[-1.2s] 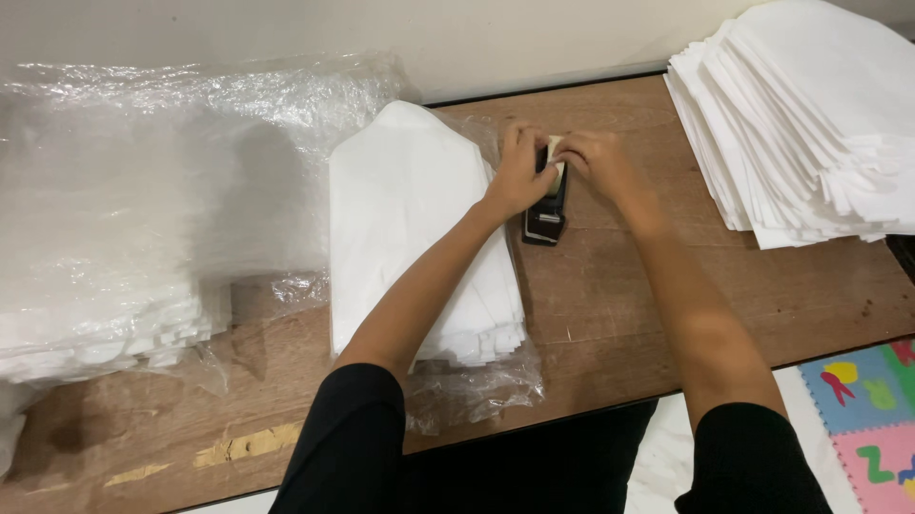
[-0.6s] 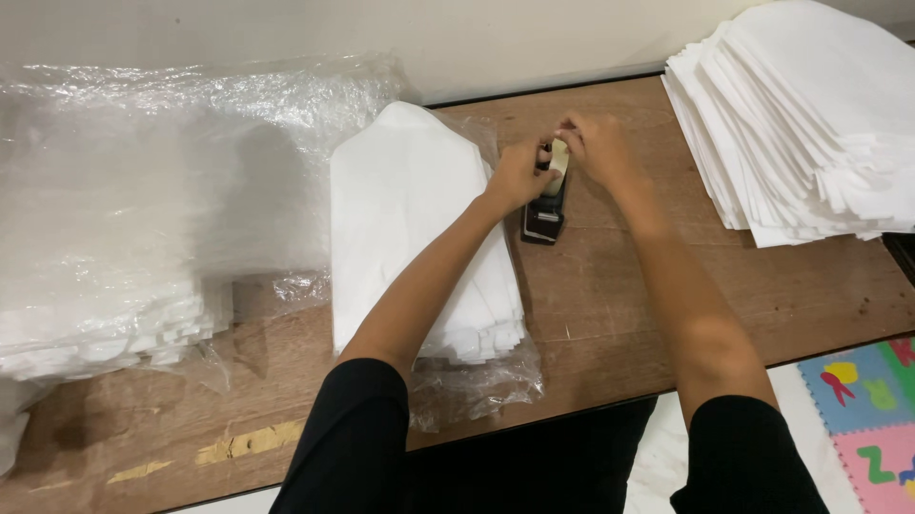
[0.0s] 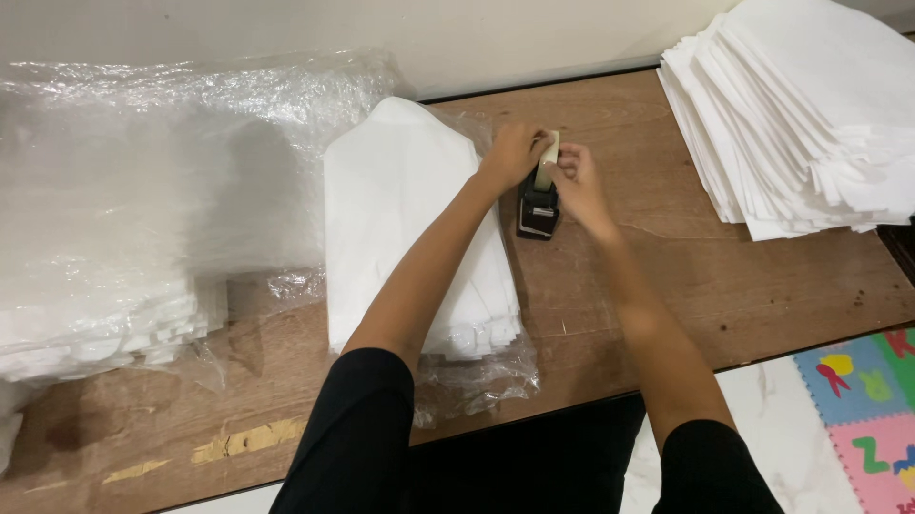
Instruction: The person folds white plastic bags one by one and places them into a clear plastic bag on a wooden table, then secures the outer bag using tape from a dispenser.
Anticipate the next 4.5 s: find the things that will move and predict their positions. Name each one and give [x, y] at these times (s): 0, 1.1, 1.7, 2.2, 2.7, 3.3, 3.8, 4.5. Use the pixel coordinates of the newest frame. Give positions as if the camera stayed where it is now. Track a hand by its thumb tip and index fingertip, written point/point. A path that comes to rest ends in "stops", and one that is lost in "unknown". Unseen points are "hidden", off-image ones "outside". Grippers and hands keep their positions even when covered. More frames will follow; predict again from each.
left hand: [550, 138]/[547, 137] [529, 134]/[540, 132] [546, 111]/[539, 124] [543, 115]/[542, 139] stops
right hand: [548, 165]/[563, 148] [550, 173]/[542, 158] [528, 163]/[544, 139] [535, 161]/[547, 151] [541, 160]/[548, 148] [551, 155]/[545, 151] [540, 153]/[542, 157] [547, 149]/[540, 154]

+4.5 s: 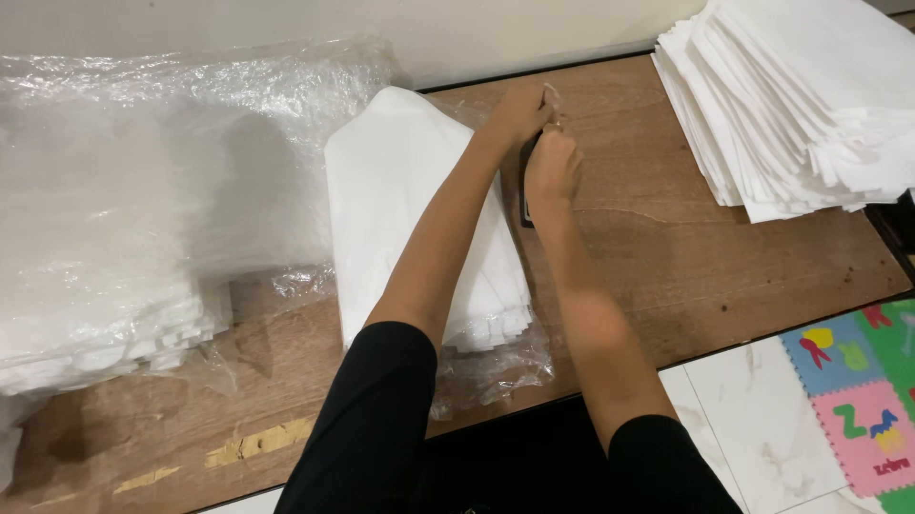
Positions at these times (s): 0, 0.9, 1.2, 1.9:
right hand: [555, 141]/[547, 146] [554, 136]/[553, 137] [574, 144]/[562, 141] [554, 171]/[552, 154]

